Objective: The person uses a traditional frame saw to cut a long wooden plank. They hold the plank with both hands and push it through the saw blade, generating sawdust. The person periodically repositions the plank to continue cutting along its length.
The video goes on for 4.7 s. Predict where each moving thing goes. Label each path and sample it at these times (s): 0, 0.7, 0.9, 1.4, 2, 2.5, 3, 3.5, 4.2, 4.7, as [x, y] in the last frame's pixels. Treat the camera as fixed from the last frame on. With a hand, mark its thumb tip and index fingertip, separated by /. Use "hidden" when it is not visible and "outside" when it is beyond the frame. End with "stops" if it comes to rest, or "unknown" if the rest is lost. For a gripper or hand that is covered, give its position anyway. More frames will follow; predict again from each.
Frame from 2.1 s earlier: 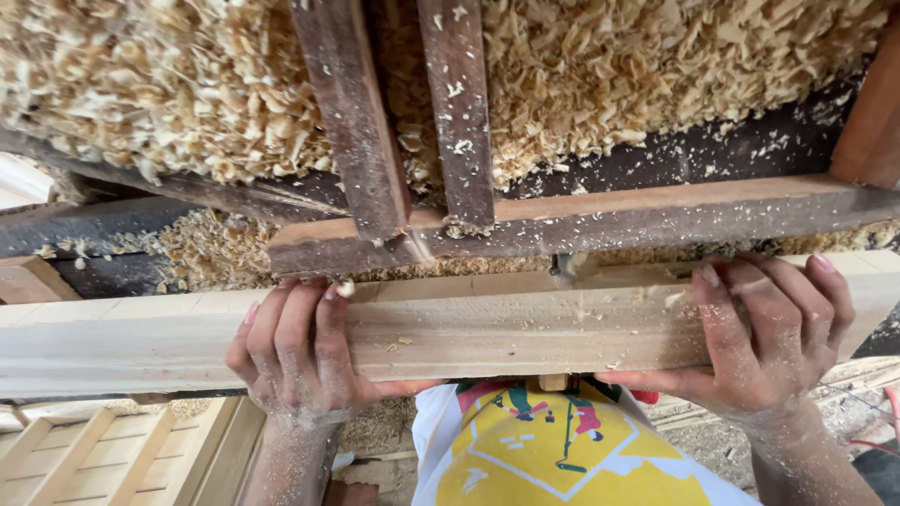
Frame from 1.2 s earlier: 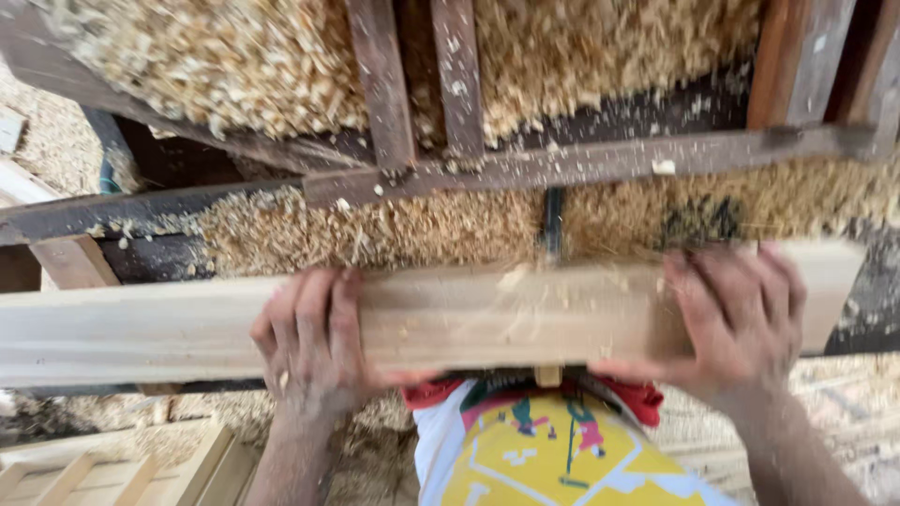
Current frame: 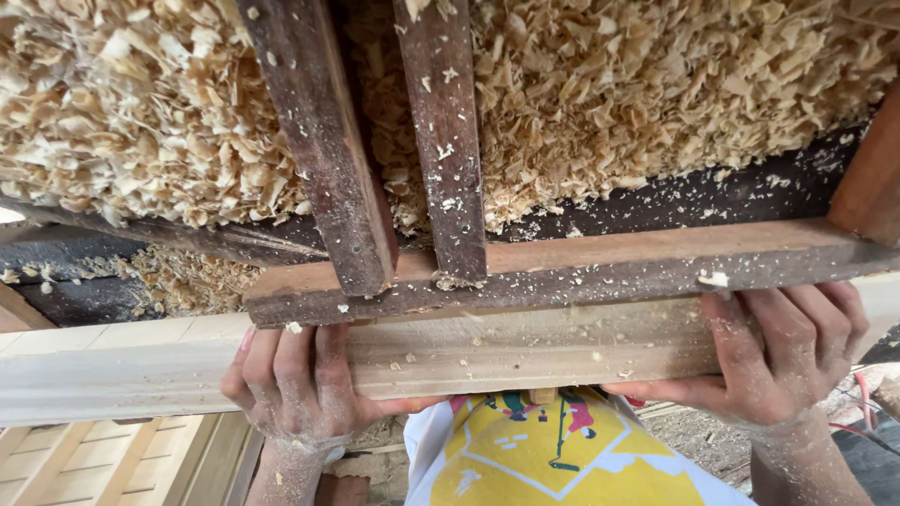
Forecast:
long pale wooden plank: [450, 354] [453, 369] [450, 375] [443, 372] [442, 367] [446, 378] [443, 378] [442, 379] [449, 370] [443, 369]
left hand: [430, 397]/[328, 308] [457, 415]/[353, 327] [446, 420]/[345, 337] [444, 413]/[342, 327] [452, 402]/[333, 324] [457, 418]/[353, 329] [454, 414]/[356, 327] [460, 415]/[346, 336] [466, 416]/[368, 327] [465, 408]/[365, 323]
right hand: [618, 381]/[715, 301] [597, 420]/[698, 330] [614, 419]/[705, 335] [624, 402]/[712, 318] [626, 386]/[725, 298] [617, 413]/[713, 331] [629, 395]/[721, 310] [646, 402]/[736, 324] [629, 406]/[720, 325] [644, 389]/[739, 310]

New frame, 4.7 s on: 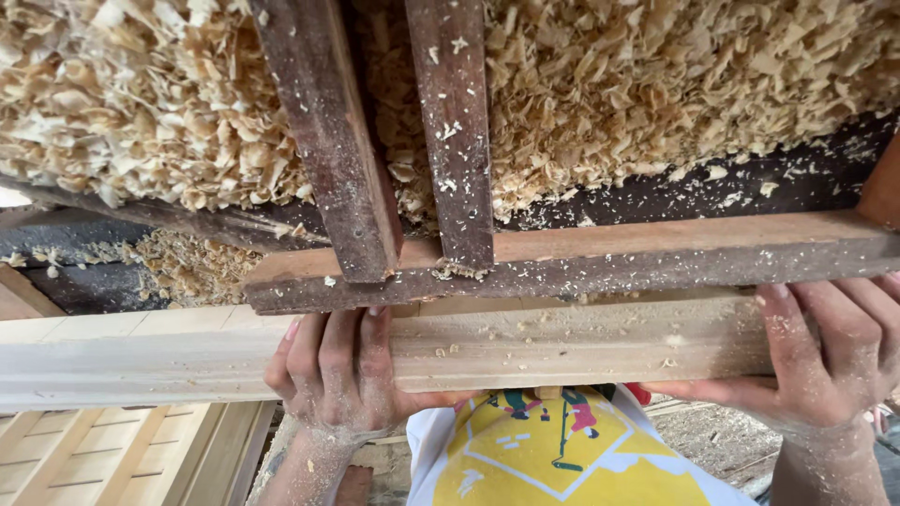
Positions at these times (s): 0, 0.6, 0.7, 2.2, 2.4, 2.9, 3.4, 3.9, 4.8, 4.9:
long pale wooden plank: [450, 349] [450, 342] [450, 337] [458, 336] [459, 368] [462, 370] [466, 360] [461, 351] [466, 365] [466, 369]
left hand: [472, 388]/[370, 299] [479, 378]/[367, 291] [473, 370]/[357, 299] [493, 371]/[378, 291] [499, 397]/[391, 309] [490, 406]/[400, 323] [490, 395]/[399, 312] [492, 399]/[392, 325] [498, 393]/[402, 320] [496, 395]/[402, 318]
right hand: [660, 374]/[767, 291] [670, 357]/[784, 265] [649, 372]/[770, 270] [687, 356]/[803, 250] [650, 387]/[773, 287] [678, 391]/[785, 316] [693, 380]/[806, 324] [685, 377]/[804, 307] [709, 382]/[815, 326] [709, 375]/[824, 323]

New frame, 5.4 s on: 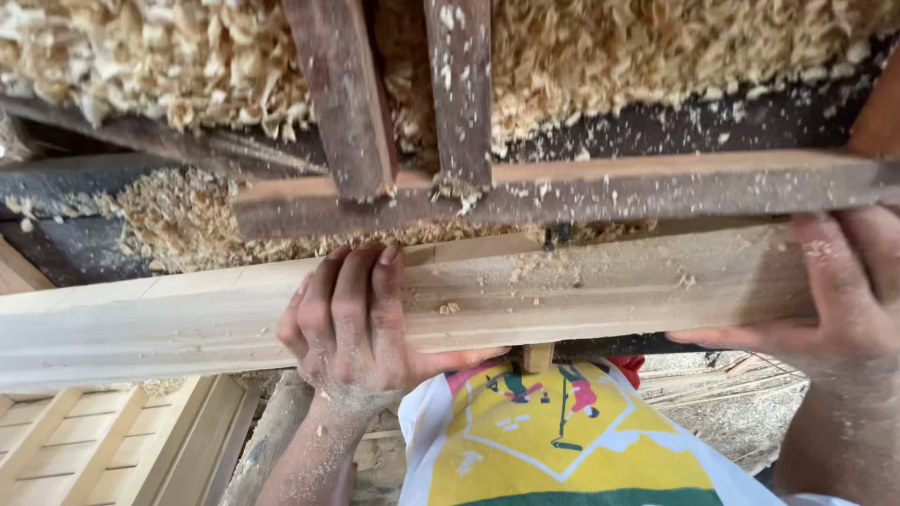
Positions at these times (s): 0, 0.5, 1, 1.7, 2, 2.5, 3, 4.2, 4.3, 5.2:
long pale wooden plank: [453, 298] [456, 312] [459, 312] [458, 316] [458, 315] [455, 280] [457, 267] [444, 292] [442, 274] [433, 310]
left hand: [497, 352]/[390, 262] [490, 358]/[400, 269] [490, 357]/[401, 269] [495, 354]/[400, 264] [494, 348]/[398, 262] [503, 329]/[384, 234] [492, 334]/[383, 240] [457, 323]/[338, 235] [448, 331]/[336, 240] [439, 341]/[322, 254]
right hand: [671, 334]/[783, 230] [678, 331]/[795, 257] [687, 328]/[805, 258] [700, 336]/[799, 284] [721, 314]/[797, 263] [673, 313]/[795, 202] [657, 332]/[770, 241] [632, 328]/[739, 228] [627, 331]/[732, 233] [614, 332]/[716, 233]

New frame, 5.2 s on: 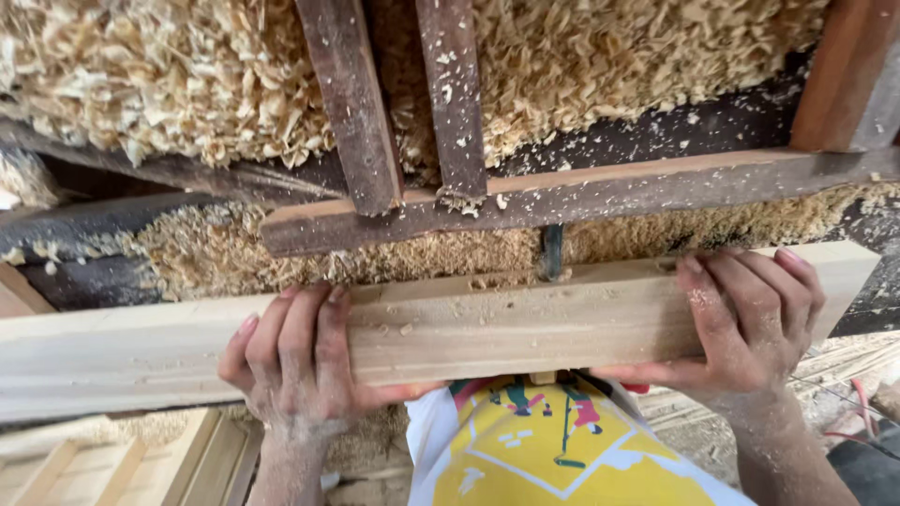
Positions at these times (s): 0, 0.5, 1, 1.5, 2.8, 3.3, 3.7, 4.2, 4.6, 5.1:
long pale wooden plank: [436, 330] [441, 314] [449, 309] [453, 297] [475, 343] [461, 327] [468, 322] [464, 312] [466, 305] [466, 299]
left hand: [442, 360]/[333, 279] [438, 356]/[330, 275] [436, 345]/[328, 258] [494, 329]/[385, 239] [473, 404]/[384, 309] [449, 366]/[348, 280] [448, 360]/[351, 271] [454, 352]/[348, 266] [454, 355]/[345, 264] [457, 345]/[343, 259]
right hand: [609, 348]/[695, 250] [602, 353]/[688, 255] [609, 353]/[700, 251] [650, 327]/[758, 228] [588, 390]/[663, 290] [595, 362]/[678, 266] [598, 355]/[680, 260] [595, 350]/[681, 252] [595, 345]/[682, 245] [599, 333]/[685, 234]

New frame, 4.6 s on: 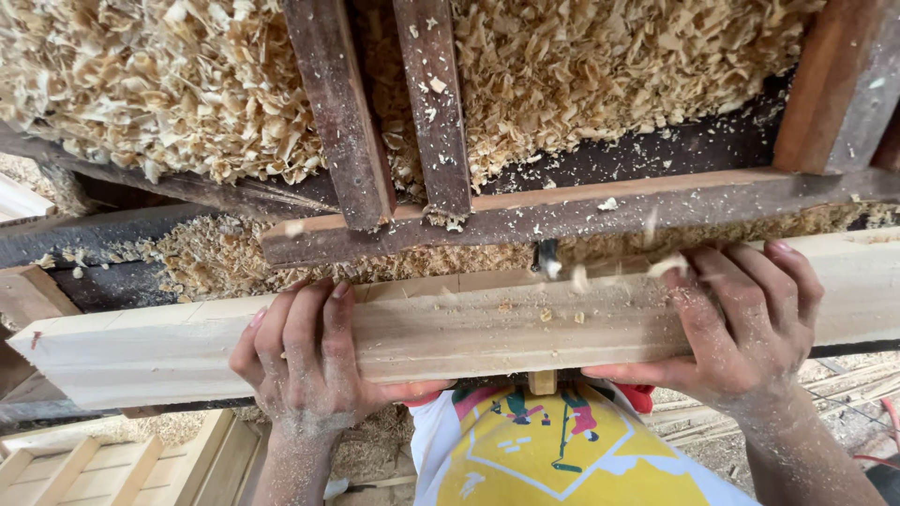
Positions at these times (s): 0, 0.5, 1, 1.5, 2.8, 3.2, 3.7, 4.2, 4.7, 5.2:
long pale wooden plank: [457, 327] [457, 322] [473, 344] [459, 343] [454, 343] [452, 352] [454, 339] [452, 334] [464, 353] [468, 343]
left hand: [444, 377]/[339, 287] [449, 367]/[337, 282] [456, 389]/[347, 300] [453, 390]/[354, 297] [444, 386]/[343, 299] [447, 391]/[353, 297] [454, 384]/[358, 291] [461, 371]/[355, 297] [464, 386]/[362, 292] [471, 386]/[374, 307]
right hand: [587, 368]/[672, 270] [591, 357]/[675, 258] [589, 382]/[675, 277] [594, 377]/[676, 286] [613, 370]/[697, 279] [601, 390]/[682, 299] [610, 376]/[694, 291] [634, 366]/[724, 300] [607, 380]/[703, 290] [622, 382]/[708, 291]

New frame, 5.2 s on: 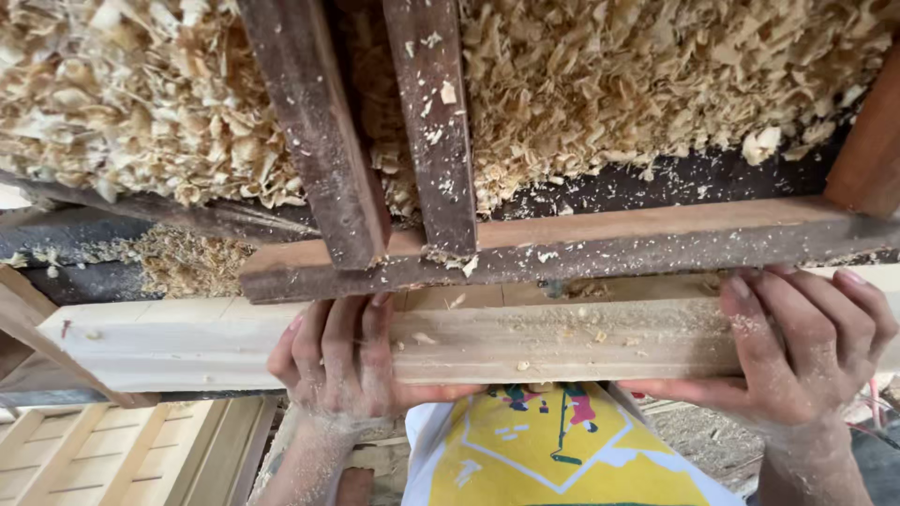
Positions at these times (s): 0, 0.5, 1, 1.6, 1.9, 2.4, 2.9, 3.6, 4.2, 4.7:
long pale wooden plank: [471, 340] [472, 337] [472, 330] [468, 346] [471, 345] [471, 346] [487, 340] [474, 350] [476, 351] [491, 324]
left hand: [474, 384]/[372, 303] [474, 378]/[367, 305] [475, 365]/[364, 286] [486, 401]/[387, 312] [486, 393]/[392, 306] [486, 384]/[387, 297] [512, 387]/[391, 311] [494, 396]/[405, 311] [496, 384]/[403, 309] [521, 372]/[401, 302]
right hand: [631, 380]/[729, 290] [645, 371]/[743, 285] [656, 357]/[768, 289] [639, 382]/[731, 287] [642, 380]/[732, 287] [652, 374]/[749, 300] [675, 346]/[766, 260] [653, 386]/[744, 303] [663, 371]/[768, 324] [696, 336]/[796, 241]

